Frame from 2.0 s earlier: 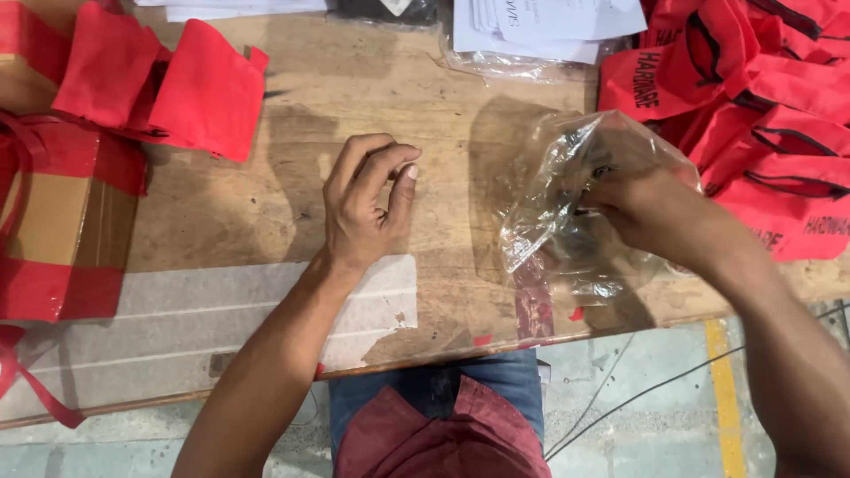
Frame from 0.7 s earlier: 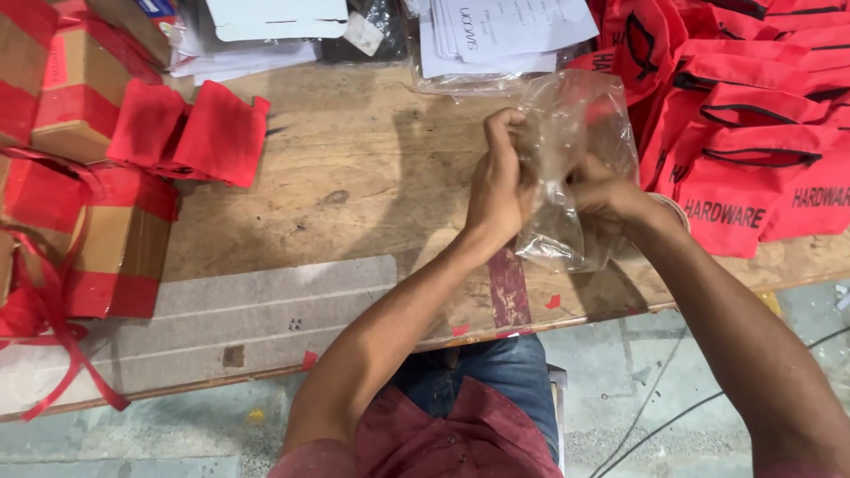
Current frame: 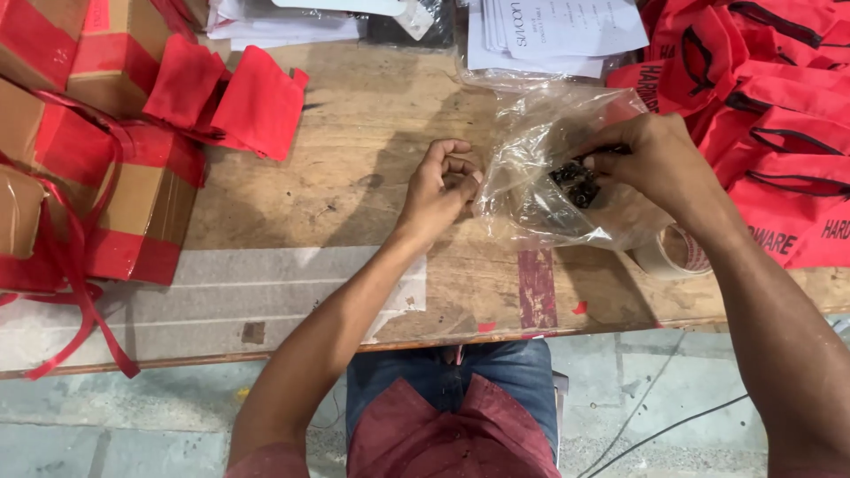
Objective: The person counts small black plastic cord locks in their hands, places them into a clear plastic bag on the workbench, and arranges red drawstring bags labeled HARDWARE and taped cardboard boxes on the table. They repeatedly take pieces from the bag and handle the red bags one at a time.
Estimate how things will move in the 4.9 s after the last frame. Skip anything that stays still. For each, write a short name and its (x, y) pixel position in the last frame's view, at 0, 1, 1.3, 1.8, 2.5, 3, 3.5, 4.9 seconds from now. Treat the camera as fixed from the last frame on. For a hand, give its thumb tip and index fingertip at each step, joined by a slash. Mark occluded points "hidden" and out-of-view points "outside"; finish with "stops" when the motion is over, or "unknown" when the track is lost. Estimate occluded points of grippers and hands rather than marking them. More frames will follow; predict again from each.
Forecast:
clear plastic bag of black pieces: (564, 166) (574, 180) stops
handful of small black cord locks: (584, 165) (395, 153) (400, 149) (410, 148) stops
left hand: (478, 180)/(469, 149) (371, 138)/(405, 130) (374, 134)/(410, 126) (382, 133)/(420, 128) (373, 132)/(413, 126) stops
right hand: (594, 165)/(581, 146) (406, 132)/(397, 124) (418, 122)/(408, 122) (426, 113)/(414, 115) (430, 115)/(420, 122) (427, 119)/(419, 128) (473, 76)/(433, 91) (446, 104)/(435, 87)

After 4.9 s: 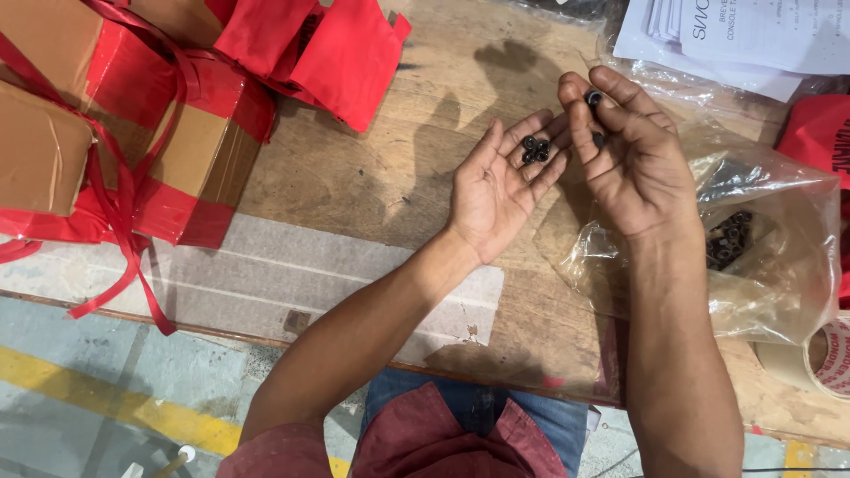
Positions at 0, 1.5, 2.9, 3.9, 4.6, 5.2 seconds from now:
handful of small black cord locks: (535, 150) (536, 151) (516, 140) (564, 157) (581, 145) (552, 207)
red HARDWARE pouch: (351, 61) (351, 61) (351, 61) (358, 28) (449, 151) (458, 148)
left hand: (493, 119)/(546, 115) (491, 119)/(546, 117) (490, 116)/(533, 91) (370, 72)/(354, 39) (436, 124)/(452, 83) (419, 142)/(439, 131)
right hand: (605, 102)/(597, 73) (602, 129)/(589, 67) (591, 134)/(566, 119) (610, 129)/(559, 118) (617, 112)/(574, 105) (525, 191)/(521, 203)

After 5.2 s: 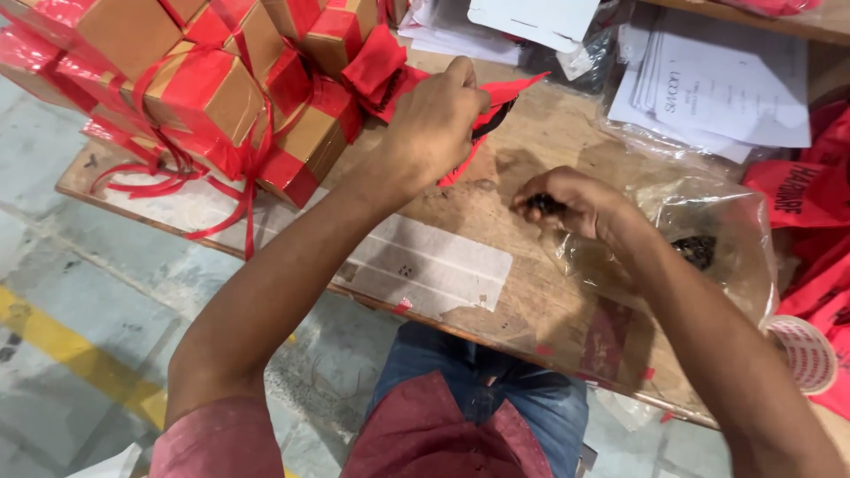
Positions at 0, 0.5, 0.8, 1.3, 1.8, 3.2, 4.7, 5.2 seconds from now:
red HARDWARE pouch: (486, 117) (492, 102) (494, 132) (512, 119) (517, 159) (715, 149) outside outside
left hand: (460, 121)/(473, 115) (459, 138)/(476, 99) (506, 143)/(499, 96) (521, 144)/(511, 91) (525, 130)/(560, 108) (531, 177)/(534, 163) (532, 177)/(537, 163) (546, 226)/(554, 198)
right hand: (525, 191)/(521, 200) (561, 136)/(545, 141) (508, 99)/(502, 101) (512, 115)/(501, 109) (553, 166)/(555, 100) (732, 225)/(722, 204) outside (713, 274)/(700, 215)

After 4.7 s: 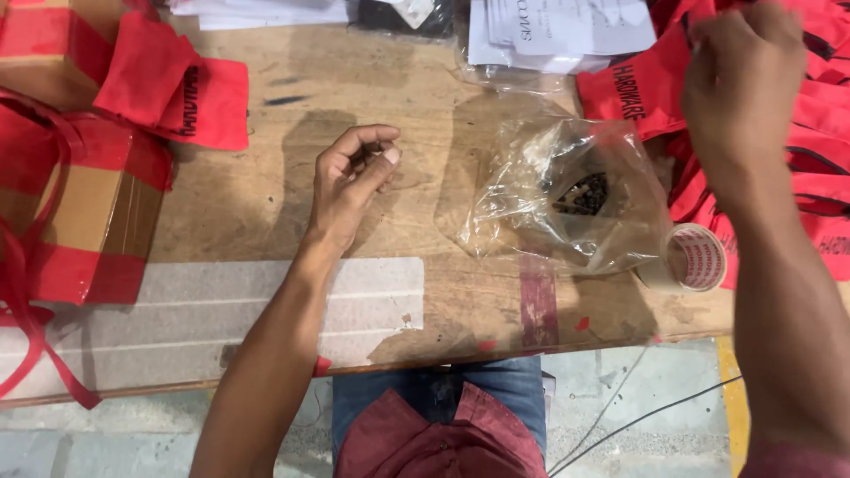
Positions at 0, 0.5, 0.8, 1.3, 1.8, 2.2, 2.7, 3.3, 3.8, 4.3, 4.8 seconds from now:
clear plastic bag of black pieces: (568, 195) (580, 174) (581, 169) (598, 157) (550, 141) (534, 145) (530, 155) (553, 161) stops
handful of small black cord locks: hidden hidden hidden hidden hidden hidden hidden (460, 130) (396, 174) (398, 176) (400, 180)
red HARDWARE pouch: (691, 40) (694, 60) (694, 60) (694, 60) (694, 60) (694, 60) (694, 60) hidden hidden hidden hidden
left hand: (397, 156)/(397, 136) (432, 200)/(430, 167) (503, 237)/(503, 175) (546, 196)/(553, 130) (491, 172)/(504, 146) (456, 181)/(458, 139) (428, 161)/(426, 130) (372, 124)/(393, 114) (367, 138)/(410, 135) stops
right hand: (709, 73)/(703, 45) (597, 189)/(571, 136) (587, 206)/(576, 154) (592, 220)/(564, 186) (547, 200)/(525, 158) (540, 196)/(516, 166) (570, 155)/(557, 140) (445, 143)/(427, 129) (403, 137)/(394, 123) (408, 124)/(397, 117) (415, 129)/(410, 146)

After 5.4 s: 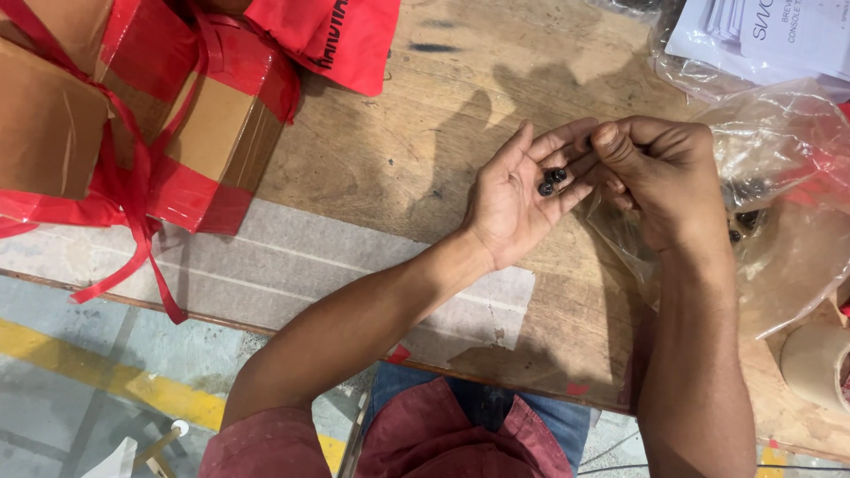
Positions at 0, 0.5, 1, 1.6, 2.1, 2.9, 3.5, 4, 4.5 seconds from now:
left hand: (527, 120)/(589, 127) (527, 120)/(593, 119) (516, 113)/(583, 106) (518, 113)/(588, 105) (517, 114)/(587, 105) (516, 117)/(588, 114) (518, 115)/(589, 113) (518, 116)/(589, 111) (555, 170)/(588, 108)
right hand: (601, 130)/(585, 141) (649, 100)/(623, 113) (627, 129)/(614, 126) (653, 108)/(624, 131) (633, 110)/(608, 126) (638, 108)/(601, 97) (667, 99)/(635, 96) (693, 92)/(647, 130) (680, 92)/(636, 134)

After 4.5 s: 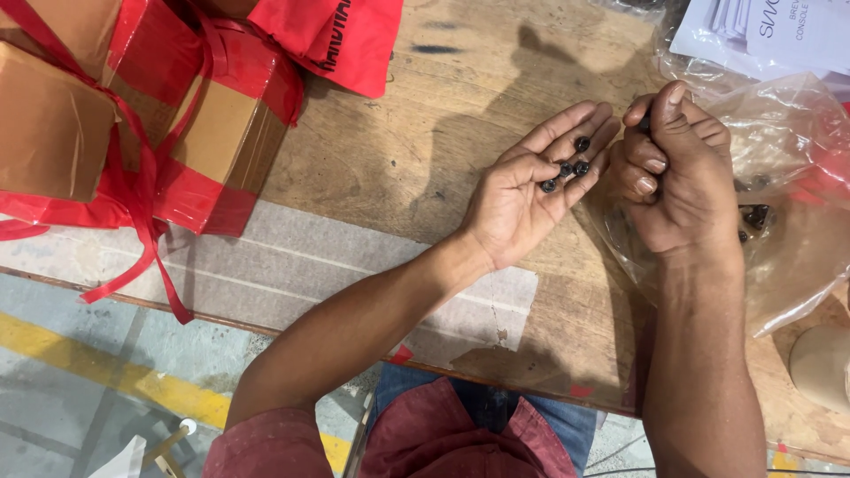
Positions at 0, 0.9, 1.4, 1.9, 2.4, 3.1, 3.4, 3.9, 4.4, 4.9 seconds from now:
left hand: (555, 166)/(590, 104) (541, 173)/(591, 118) (537, 171)/(588, 117) (536, 172)/(593, 115) (532, 172)/(582, 119) (534, 170)/(580, 121) (529, 170)/(580, 123) (536, 168)/(592, 111) (548, 165)/(598, 110) (528, 121)/(591, 102)
right hand: (682, 87)/(638, 130) (611, 118)/(590, 135) (613, 115)/(593, 113) (645, 117)/(633, 72) (615, 127)/(596, 95) (624, 136)/(625, 73) (622, 117)/(598, 100) (675, 102)/(629, 98) (797, 227)/(797, 192) (655, 200)/(659, 164)

